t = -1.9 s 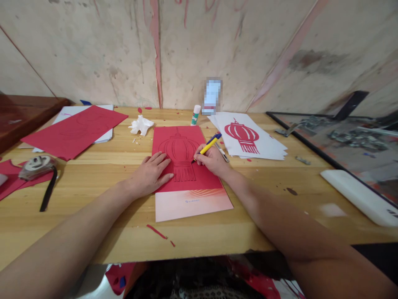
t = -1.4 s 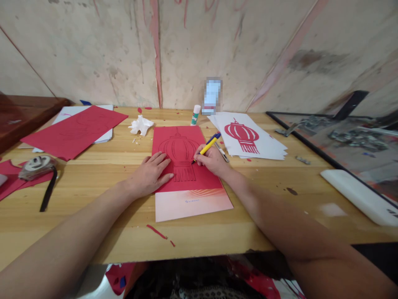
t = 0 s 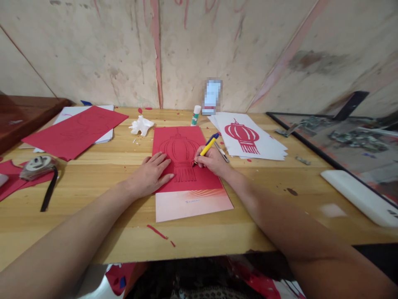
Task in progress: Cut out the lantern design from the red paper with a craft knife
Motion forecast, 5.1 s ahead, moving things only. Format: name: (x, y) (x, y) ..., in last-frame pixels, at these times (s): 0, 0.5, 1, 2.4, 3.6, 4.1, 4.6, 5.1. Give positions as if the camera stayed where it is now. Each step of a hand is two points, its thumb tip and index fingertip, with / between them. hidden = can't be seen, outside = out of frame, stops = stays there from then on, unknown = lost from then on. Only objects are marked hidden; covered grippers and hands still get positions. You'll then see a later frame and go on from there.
yellow pen with blue end: (206, 149) (206, 149) (206, 149) (205, 150) (205, 150) (204, 151) (204, 152) (216, 142)
right hand: (195, 159)/(197, 159) (194, 159)/(197, 159) (195, 160)/(197, 160) (194, 161)/(198, 161) (194, 163)/(197, 162) (194, 164)/(197, 162) (194, 165)/(197, 163) (199, 147)/(203, 147)

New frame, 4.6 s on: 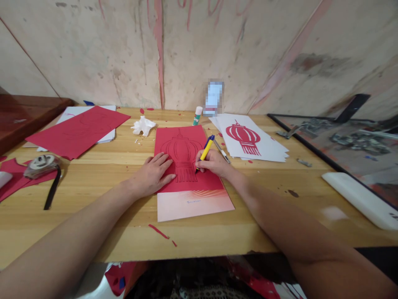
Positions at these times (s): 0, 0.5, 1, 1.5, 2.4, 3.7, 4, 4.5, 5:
yellow pen with blue end: (205, 153) (218, 143) (209, 155) (210, 153) (216, 143) (211, 160) stops
left hand: (174, 175)/(173, 162) (180, 198)/(180, 163) (181, 193)/(180, 168) (183, 194)/(183, 170) (180, 182)/(183, 174) (182, 186)/(183, 175) stops
right hand: (195, 165)/(199, 164) (201, 147)/(205, 148) (196, 153)/(193, 149) (198, 150)/(194, 145) (198, 143)/(199, 146) (195, 164)/(197, 167) stops

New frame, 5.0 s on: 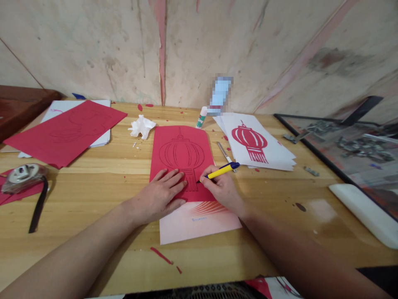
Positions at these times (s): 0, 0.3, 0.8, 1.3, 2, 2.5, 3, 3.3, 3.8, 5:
yellow pen with blue end: (218, 173) (218, 173) (218, 173) (217, 174) (218, 174) (218, 174) (218, 174) (217, 175) (224, 165) (223, 167)
right hand: (202, 178)/(203, 182) (203, 179)/(203, 183) (202, 180)/(203, 184) (202, 181)/(204, 185) (202, 181)/(204, 185) (202, 182)/(205, 186) (202, 183)/(205, 187) (203, 184)/(205, 187) (207, 172)/(210, 173) (206, 175)/(209, 176)

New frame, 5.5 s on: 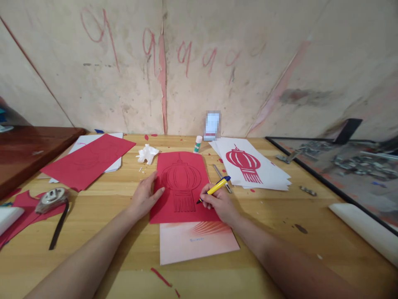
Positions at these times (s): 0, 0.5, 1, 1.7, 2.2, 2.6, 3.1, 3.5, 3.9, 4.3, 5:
yellow pen with blue end: (215, 189) (214, 189) (213, 187) (205, 152) (201, 156) stops
red paper with lantern outline: (183, 184) (183, 186) (185, 190) (190, 190) stops
left hand: (162, 187)/(158, 173) (164, 190)/(160, 176) (162, 190)/(161, 178) (162, 191)/(163, 180) (166, 194)/(169, 184) (165, 194)/(169, 185) (165, 194)/(170, 187) (165, 194)/(172, 189) (166, 194)/(173, 190) (160, 167)/(168, 168) (151, 156)/(156, 154)
right hand: (200, 197)/(203, 198) (200, 198)/(203, 199) (202, 197)/(205, 198) (192, 157)/(196, 158) (189, 159)/(193, 161) (191, 159)/(194, 161) (191, 156)/(194, 157) (191, 160)/(193, 162) stops

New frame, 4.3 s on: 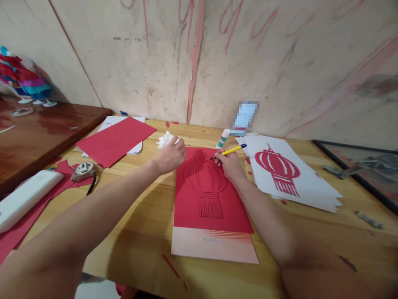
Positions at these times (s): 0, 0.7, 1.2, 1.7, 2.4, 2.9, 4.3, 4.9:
yellow pen with blue end: (229, 151) (228, 152) (228, 152) (238, 144) (227, 153) stops
left hand: (179, 157)/(187, 160) (170, 145)/(176, 143) (185, 180)/(190, 177) (184, 183)/(188, 180) (185, 184)/(190, 182) stops
right hand: (214, 155)/(217, 157) (214, 154)/(217, 157) (214, 154)/(216, 157) (220, 147)/(222, 149) (214, 156)/(216, 157) stops

